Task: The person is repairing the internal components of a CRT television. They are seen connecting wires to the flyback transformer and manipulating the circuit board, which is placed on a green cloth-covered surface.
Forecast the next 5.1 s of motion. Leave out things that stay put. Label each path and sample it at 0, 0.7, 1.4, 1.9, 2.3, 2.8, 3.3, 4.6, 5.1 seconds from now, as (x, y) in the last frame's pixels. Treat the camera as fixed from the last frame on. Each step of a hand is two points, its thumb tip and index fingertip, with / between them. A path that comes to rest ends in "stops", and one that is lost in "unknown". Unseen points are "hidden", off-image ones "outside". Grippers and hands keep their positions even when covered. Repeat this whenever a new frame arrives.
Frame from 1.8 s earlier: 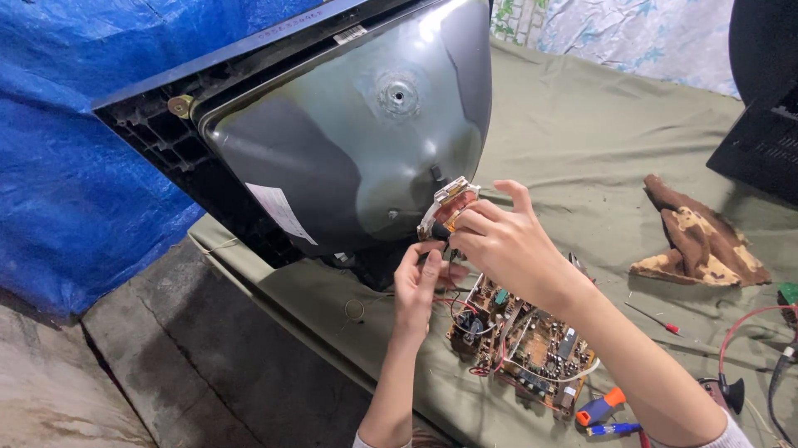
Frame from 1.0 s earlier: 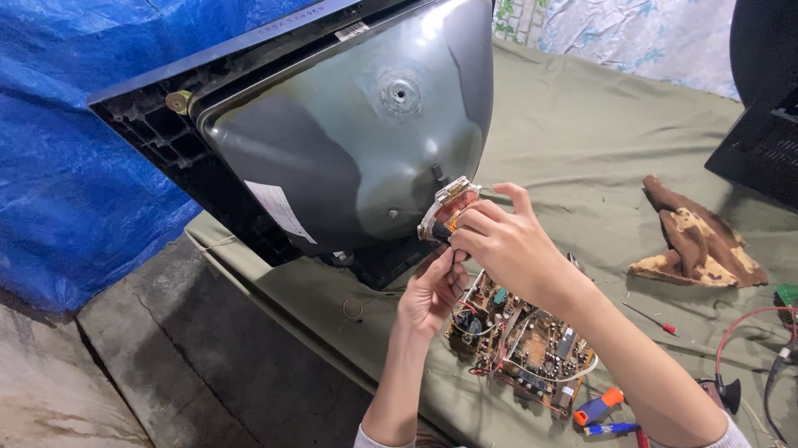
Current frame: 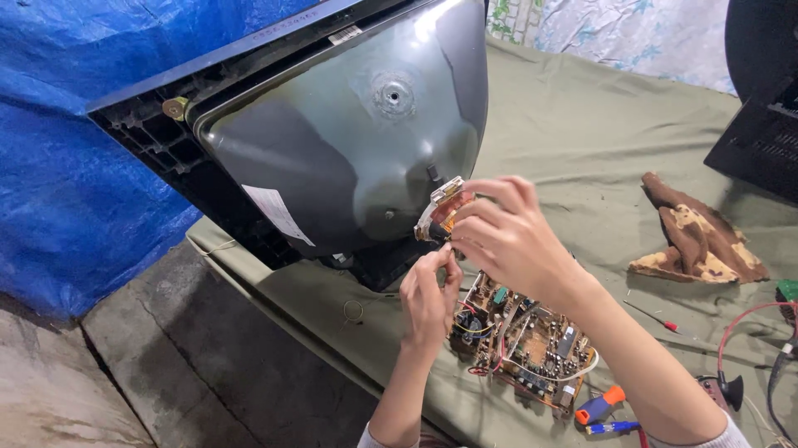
long red circuit board wire: hidden hidden hidden (513, 375) (513, 375) (513, 375) (504, 376) (595, 327) (576, 284)
thin black wire: hidden (459, 265) (470, 250) (475, 252) (469, 256) (485, 258) (486, 273) hidden hidden
left hand: (451, 256)/(448, 254) (448, 251)/(443, 246) (471, 255)/(451, 262) (475, 250)/(453, 258) (450, 248)/(448, 254) (467, 248)/(460, 255) (480, 275)/(450, 250) (487, 313)/(490, 310) (480, 288)/(477, 288)
right hand: (457, 239)/(459, 238) (571, 299)/(576, 297) (600, 322)/(599, 323) (612, 331)/(610, 331) (590, 341)/(591, 338) (574, 376)/(555, 369) (506, 374)/(502, 356) (597, 324)/(595, 319) (586, 290)/(588, 282)

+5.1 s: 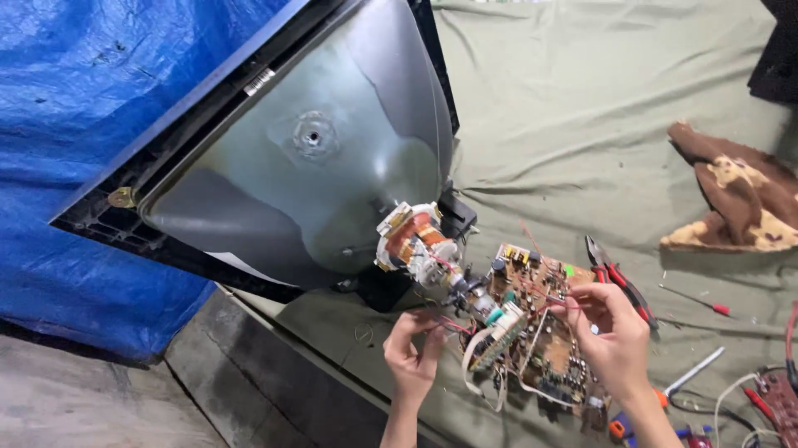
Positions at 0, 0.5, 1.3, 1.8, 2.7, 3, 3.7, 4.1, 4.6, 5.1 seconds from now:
long red circuit board wire: (557, 300) (539, 278) (533, 253) (501, 264) (487, 265) (485, 264) (489, 258) (472, 259) (467, 259) (466, 255)
short red yoke wire: (441, 264) (441, 264) (469, 246) (472, 248) (472, 255) (475, 253) (476, 248) (470, 248) (473, 245) (469, 241)
left hand: (437, 327)/(437, 326) (413, 310)/(414, 306) (469, 249)/(476, 250) (481, 251)/(492, 259) (485, 249)/(494, 250) (484, 248)/(493, 249) (481, 248)/(490, 250) (466, 251)/(466, 254) (464, 247)/(462, 250) (466, 263)/(457, 248)
right hand: (572, 305)/(574, 294) (544, 291)/(535, 287) (528, 259)/(519, 237) (502, 274)/(488, 256) (486, 269)/(480, 261) (486, 270)/(481, 260) (498, 258)/(485, 256) (486, 256)/(476, 250) (477, 251)/(477, 252) (479, 243)/(475, 245)

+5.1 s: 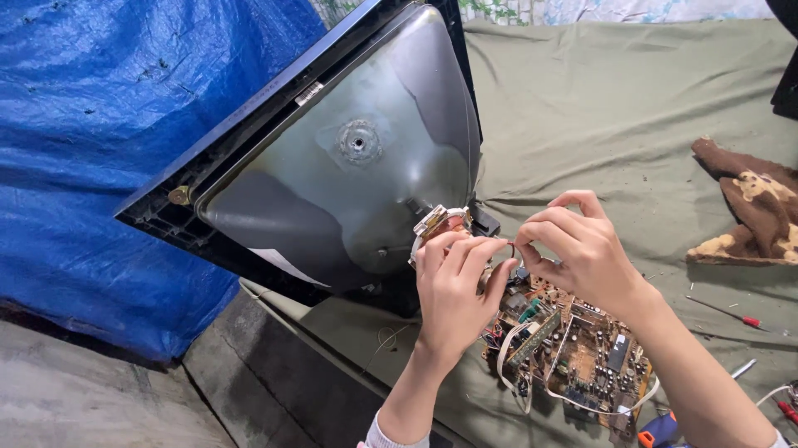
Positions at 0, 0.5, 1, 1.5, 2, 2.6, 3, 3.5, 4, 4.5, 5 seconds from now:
left hand: (514, 258)/(507, 243) (514, 248)/(512, 249) (506, 244)/(512, 248) (508, 245)/(509, 251) (508, 246)/(507, 250) (504, 242)/(499, 248) (499, 249)/(498, 251) (495, 253)/(495, 254) (494, 255)/(494, 256) (490, 251)/(497, 256) (488, 252)/(495, 258)
right hand: (524, 240)/(521, 242) (524, 252)/(525, 256) (532, 247)/(518, 261) (523, 248)/(520, 270) (518, 250)/(517, 260) (513, 249)/(512, 248) (512, 246)/(504, 247) (514, 253)/(502, 251) (513, 249)/(511, 251) (517, 253)/(518, 270) (515, 256)/(515, 261)

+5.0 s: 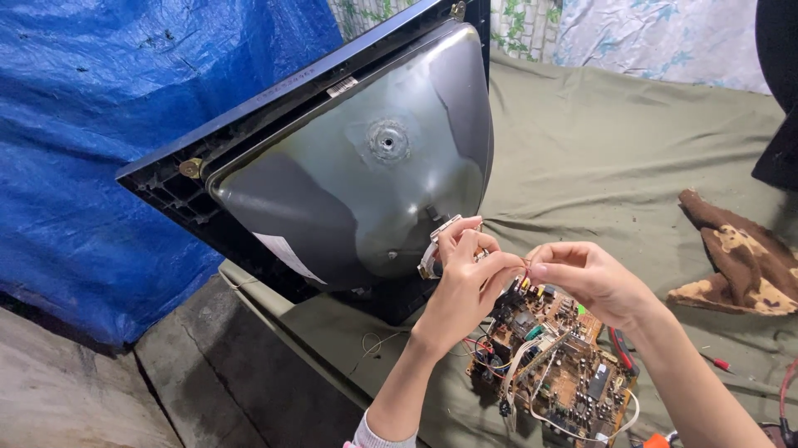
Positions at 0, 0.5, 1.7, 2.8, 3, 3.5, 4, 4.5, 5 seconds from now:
long red circuit board wire: (526, 269) (520, 271) (516, 289) hidden hidden hidden hidden hidden hidden
short red yoke wire: (522, 263) (517, 263) (499, 270) stops
left hand: (515, 265)/(521, 271) (515, 267)/(515, 271) (459, 278)/(461, 258) (445, 384)/(453, 376) (453, 400)/(462, 394) (424, 371)/(435, 357) (440, 325)/(447, 312) (461, 327)/(456, 316) (473, 319)/(484, 327)
right hand: (533, 273)/(532, 278) (527, 277)/(525, 267) (588, 280)/(561, 270) outside outside outside outside (592, 391)/(585, 385) (511, 308)/(501, 290)

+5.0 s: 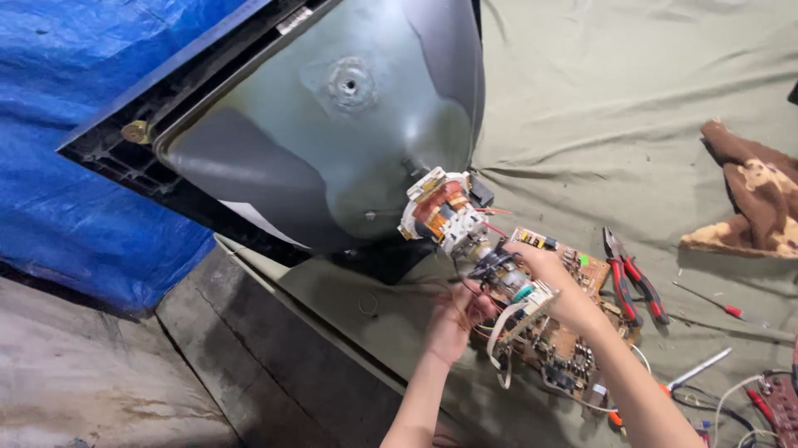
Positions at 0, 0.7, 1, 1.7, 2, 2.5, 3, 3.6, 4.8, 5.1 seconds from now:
thin dark circuit board wire: hidden (521, 239) (593, 251) (617, 301) (586, 284) (564, 260) (488, 313) (472, 327) hidden hidden
left hand: (466, 283)/(479, 290) (455, 301)/(469, 298) (444, 315)/(453, 318) (482, 336)/(487, 321) (474, 335)/(484, 319) (467, 318)/(472, 319) (481, 331)/(483, 329) (466, 330)/(468, 329) (459, 335)/(460, 336) (459, 338)/(463, 338)
right hand: (505, 271)/(494, 253) (538, 231)/(523, 235) (610, 238)/(592, 244) (660, 295)/(650, 292) (622, 285)/(614, 281) (603, 251)/(599, 242) (515, 280)/(513, 276) (510, 294)/(506, 285) (581, 306)/(573, 296) (533, 333)/(524, 327)

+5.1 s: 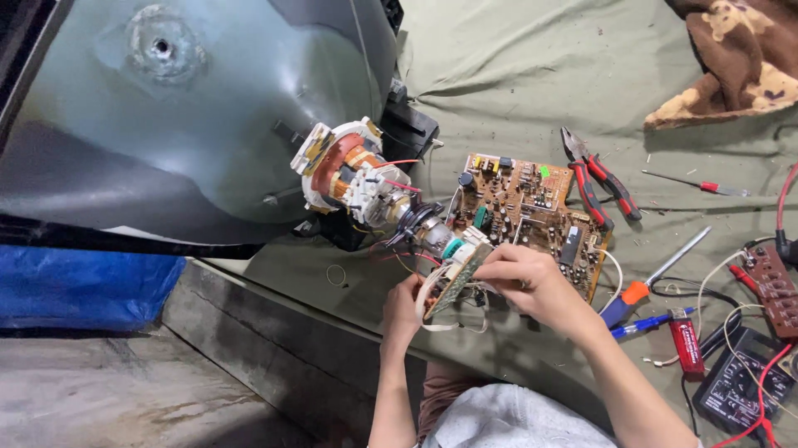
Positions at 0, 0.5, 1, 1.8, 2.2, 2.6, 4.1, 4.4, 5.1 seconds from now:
thin dark circuit board wire: hidden (424, 293) (415, 288) (412, 281) (427, 279) hidden (430, 190) (409, 194) (404, 194)
left hand: (426, 293)/(430, 292) (420, 286)/(422, 302) (404, 290)/(402, 290) (395, 289)/(395, 286) (414, 285)/(417, 285) (434, 274)/(437, 260) (401, 196)/(398, 200) (387, 195)/(389, 199) (396, 194)/(400, 180)
right hand: (486, 282)/(473, 280) (467, 291)/(466, 279) (457, 288)/(460, 293) (451, 248)/(451, 244) (493, 252)/(490, 248) (482, 230)/(470, 228) (443, 192)/(435, 181) (418, 193)/(410, 175) (402, 194)/(411, 175)

